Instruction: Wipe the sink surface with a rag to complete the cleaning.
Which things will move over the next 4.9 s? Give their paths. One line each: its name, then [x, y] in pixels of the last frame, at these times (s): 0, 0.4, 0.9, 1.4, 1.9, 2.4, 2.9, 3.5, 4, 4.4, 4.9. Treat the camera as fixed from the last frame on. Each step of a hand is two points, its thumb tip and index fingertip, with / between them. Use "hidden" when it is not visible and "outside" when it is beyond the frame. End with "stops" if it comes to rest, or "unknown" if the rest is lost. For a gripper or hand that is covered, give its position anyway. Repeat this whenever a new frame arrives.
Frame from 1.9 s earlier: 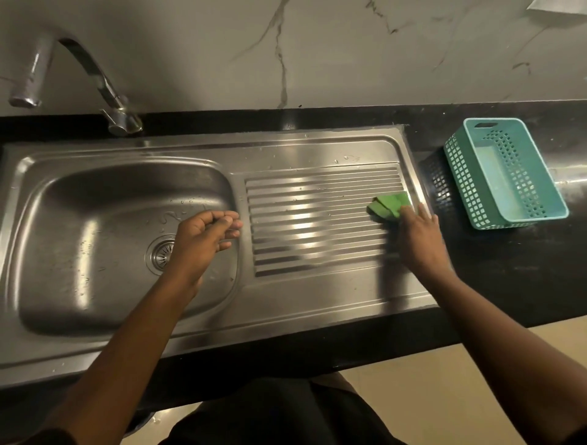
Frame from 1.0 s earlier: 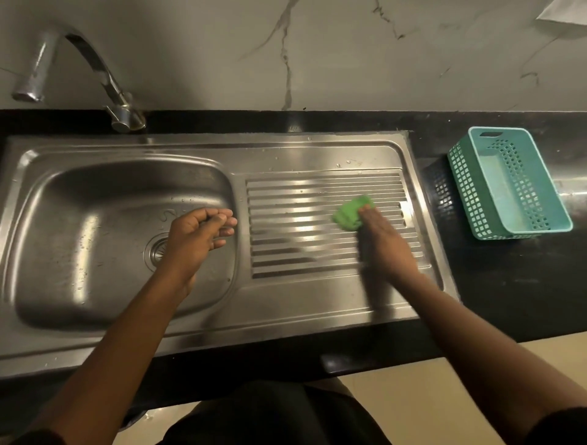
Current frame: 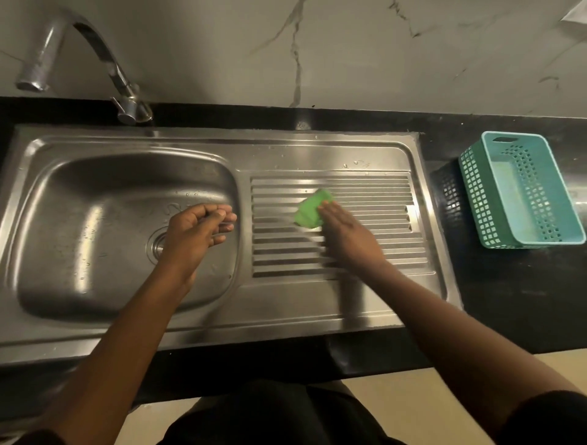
green rag: [315, 210] [367, 199] [262, 220] [397, 189] [245, 196] [389, 188] [386, 165] [259, 174] [370, 150] [232, 145] [385, 156]
left hand: [221, 211]/[230, 209] [219, 210]/[228, 208] [232, 207]/[241, 205] [235, 208]/[246, 208] [215, 205]/[225, 204] [231, 208]/[241, 207] [216, 201]/[225, 199] [207, 211]/[216, 209] [203, 213]/[212, 211] [192, 213]/[202, 210] [213, 213]/[223, 211]
right hand: [331, 236]/[326, 207] [364, 222]/[363, 212] [289, 243]/[270, 216] [399, 207]/[397, 204] [244, 224]/[242, 192] [404, 201]/[398, 195] [376, 182]/[380, 178] [277, 198]/[263, 173] [364, 170]/[368, 163] [230, 174]/[227, 148] [402, 180]/[391, 163]

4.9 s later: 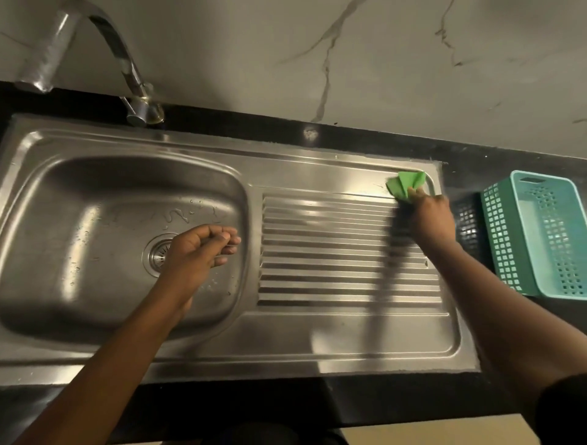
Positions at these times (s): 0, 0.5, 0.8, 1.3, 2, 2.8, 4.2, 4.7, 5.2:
green rag: [407, 185] [315, 147] [237, 169] [407, 181] [251, 242] [399, 312] [89, 378] [58, 368] outside
left hand: [223, 236]/[234, 233] [204, 236]/[214, 232] [204, 235]/[217, 232] [213, 255]/[224, 251] [167, 271]/[181, 267] [175, 338]/[190, 331] outside outside outside
right hand: [423, 213]/[412, 193] [316, 164]/[315, 160] [258, 189]/[246, 169] [405, 201]/[403, 195] [266, 286]/[253, 248] [410, 351]/[400, 321] [126, 406]/[84, 388] [114, 377]/[64, 364] [9, 399]/outside

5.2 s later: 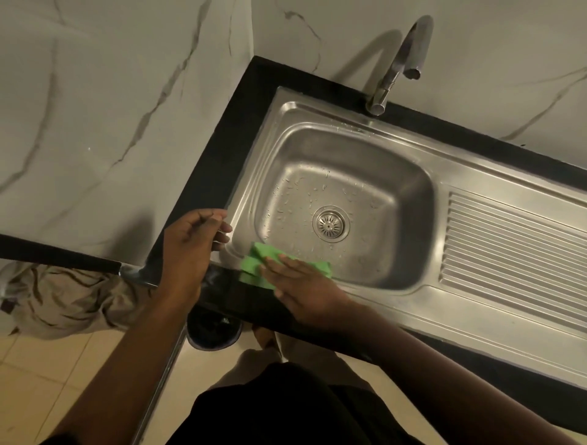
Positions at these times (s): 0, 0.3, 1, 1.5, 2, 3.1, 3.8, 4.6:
green rag: [265, 265] [237, 247] [250, 157] [258, 237] [250, 153] [292, 108] [429, 150] [315, 115]
left hand: [217, 218]/[226, 212] [211, 201]/[220, 198] [218, 201]/[226, 197] [243, 171]/[250, 167] [246, 165]/[253, 162] [262, 170]/[270, 166] [298, 181]/[309, 177] [282, 173]/[290, 170]
right hand: [278, 289]/[261, 262] [228, 275]/[220, 244] [247, 187]/[250, 158] [241, 267]/[225, 246] [257, 188]/[256, 158] [297, 132]/[292, 101] [437, 175]/[439, 151] [310, 143]/[312, 119]

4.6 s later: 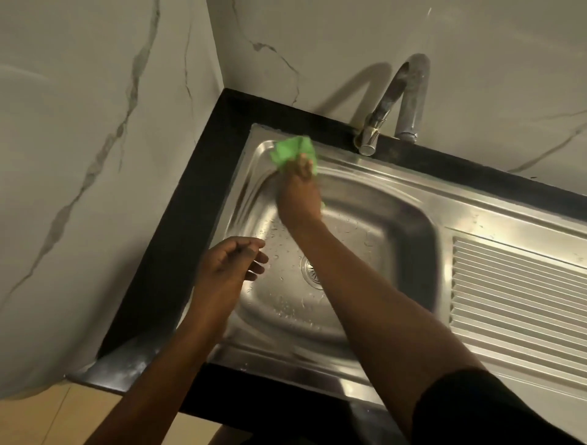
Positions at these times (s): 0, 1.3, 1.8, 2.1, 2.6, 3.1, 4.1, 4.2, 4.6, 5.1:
green rag: [296, 156] [464, 227] [453, 204] [367, 170] [245, 171] [221, 325] [466, 390] [487, 416] outside outside
left hand: [255, 245]/[264, 242] [260, 277]/[273, 275] [273, 274]/[285, 272] [260, 271]/[272, 267] [211, 276]/[222, 272] [227, 275]/[239, 269] [373, 357]/[379, 344] [423, 408]/[412, 362] [506, 444]/[496, 418] outside
right hand: [292, 189]/[292, 160] [489, 230]/[483, 217] [430, 228]/[447, 207] [346, 198]/[360, 172] [258, 205]/[249, 176] [228, 344]/[216, 324] [491, 402]/[471, 394] [508, 413]/[486, 393] outside/[526, 433] outside

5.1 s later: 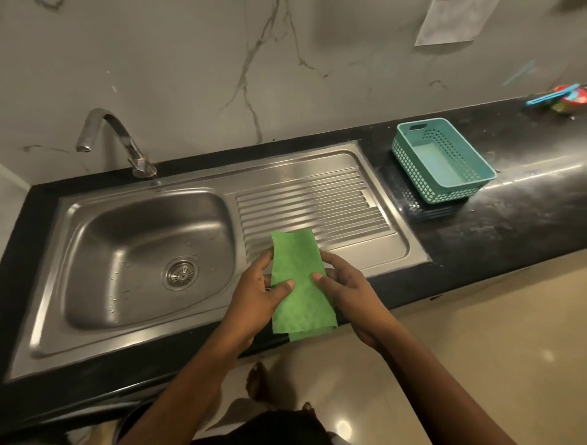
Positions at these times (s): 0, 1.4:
green rag: [301, 284] [462, 150]
left hand: [294, 280]/[286, 244] [459, 127]/[464, 133]
right hand: [318, 275]/[311, 253] [476, 153]/[460, 135]

